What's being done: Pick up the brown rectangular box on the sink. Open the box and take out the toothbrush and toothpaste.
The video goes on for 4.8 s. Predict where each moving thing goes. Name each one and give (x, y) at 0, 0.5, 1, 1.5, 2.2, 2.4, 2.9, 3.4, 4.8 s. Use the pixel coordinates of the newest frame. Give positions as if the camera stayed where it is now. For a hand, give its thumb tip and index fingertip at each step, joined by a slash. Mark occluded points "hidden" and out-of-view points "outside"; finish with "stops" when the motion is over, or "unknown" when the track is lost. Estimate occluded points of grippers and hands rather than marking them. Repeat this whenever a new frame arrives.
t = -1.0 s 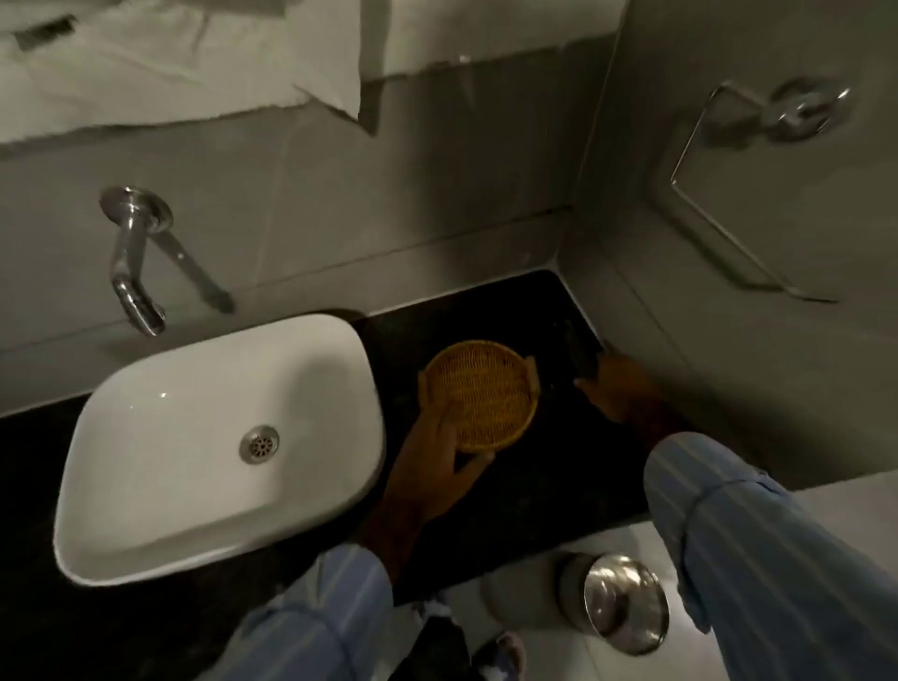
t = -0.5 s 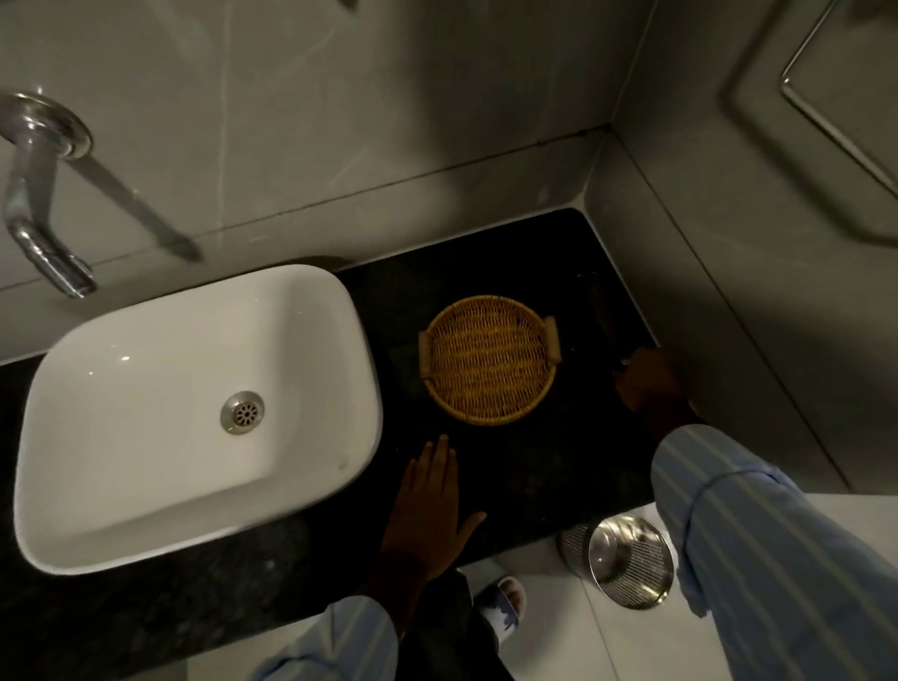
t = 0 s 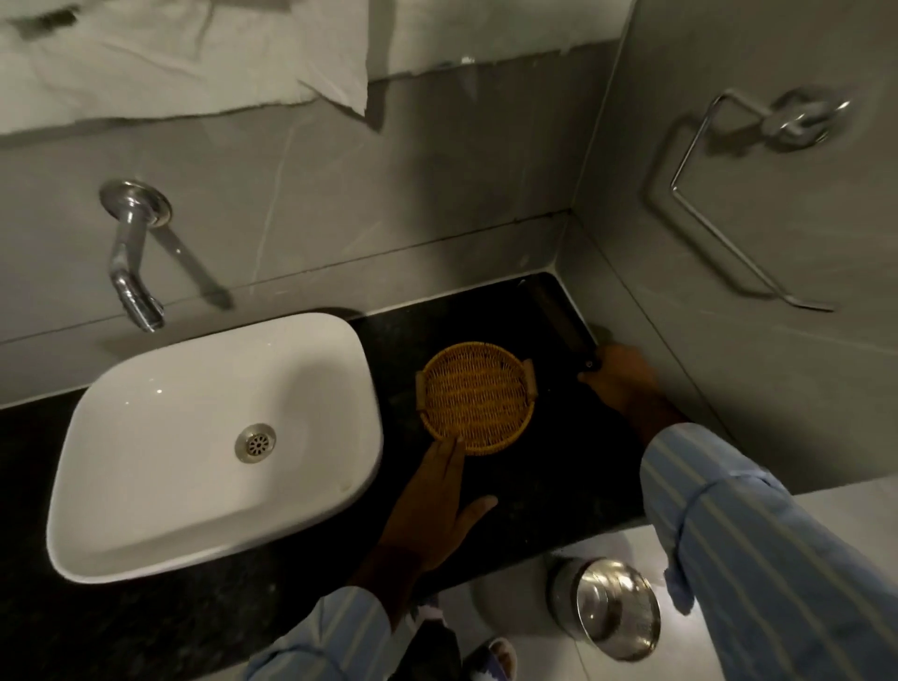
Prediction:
brown rectangular box: (563, 322) (534, 260) (564, 231) (552, 258) (592, 221) (589, 213) (583, 80) (617, 36) (746, 79)
small red toothpaste tube: hidden hidden hidden hidden hidden hidden hidden (523, 226) (581, 291)
left hand: (493, 495)/(459, 437) (465, 217)/(476, 222) (489, 192)/(502, 181) (485, 222)/(499, 220) (508, 217)/(530, 205) (484, 241)/(483, 223) (494, 198)/(515, 205) (523, 200)/(542, 200) (579, 278)/(575, 275)
right hand: (585, 375)/(597, 372) (590, 309)/(601, 284) (621, 308)/(629, 275) (623, 317)/(627, 281) (599, 219)/(578, 229) (588, 212)/(569, 218) (586, 78)/(592, 85) (623, 46)/(614, 53) (762, 138)/(757, 143)

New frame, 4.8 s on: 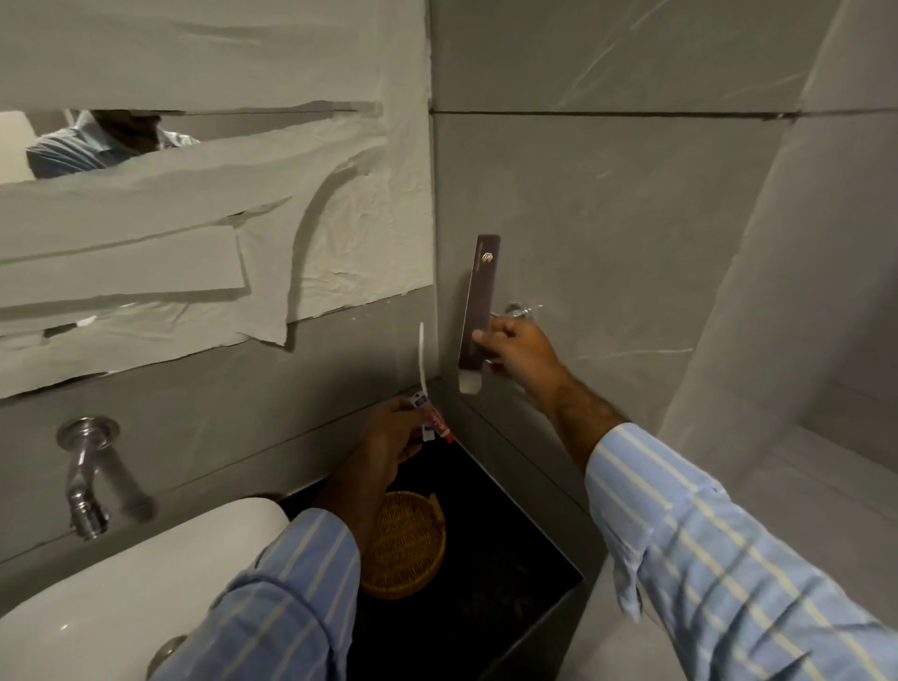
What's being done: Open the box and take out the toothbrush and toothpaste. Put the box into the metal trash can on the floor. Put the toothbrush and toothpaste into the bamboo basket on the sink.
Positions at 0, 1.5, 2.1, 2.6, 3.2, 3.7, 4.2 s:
brown rectangular box: (480, 305) outside outside outside outside hidden hidden
white toothbrush: (422, 376) (594, 660) (598, 633) (553, 589) (464, 506) (402, 498) (394, 514)
small red toothpaste tube: (434, 418) outside (567, 655) (507, 554) (410, 473) (370, 514) (376, 515)
left hand: (430, 411)/(429, 410) outside (574, 644)/(570, 639) (511, 557)/(525, 544) (417, 479)/(412, 474) (373, 509)/(366, 505) (372, 496)/(371, 495)
right hand: (475, 333)/(474, 335) outside (616, 614)/(610, 605) (531, 564)/(527, 571) (455, 493)/(455, 502) (402, 492)/(400, 492) (393, 507)/(398, 510)

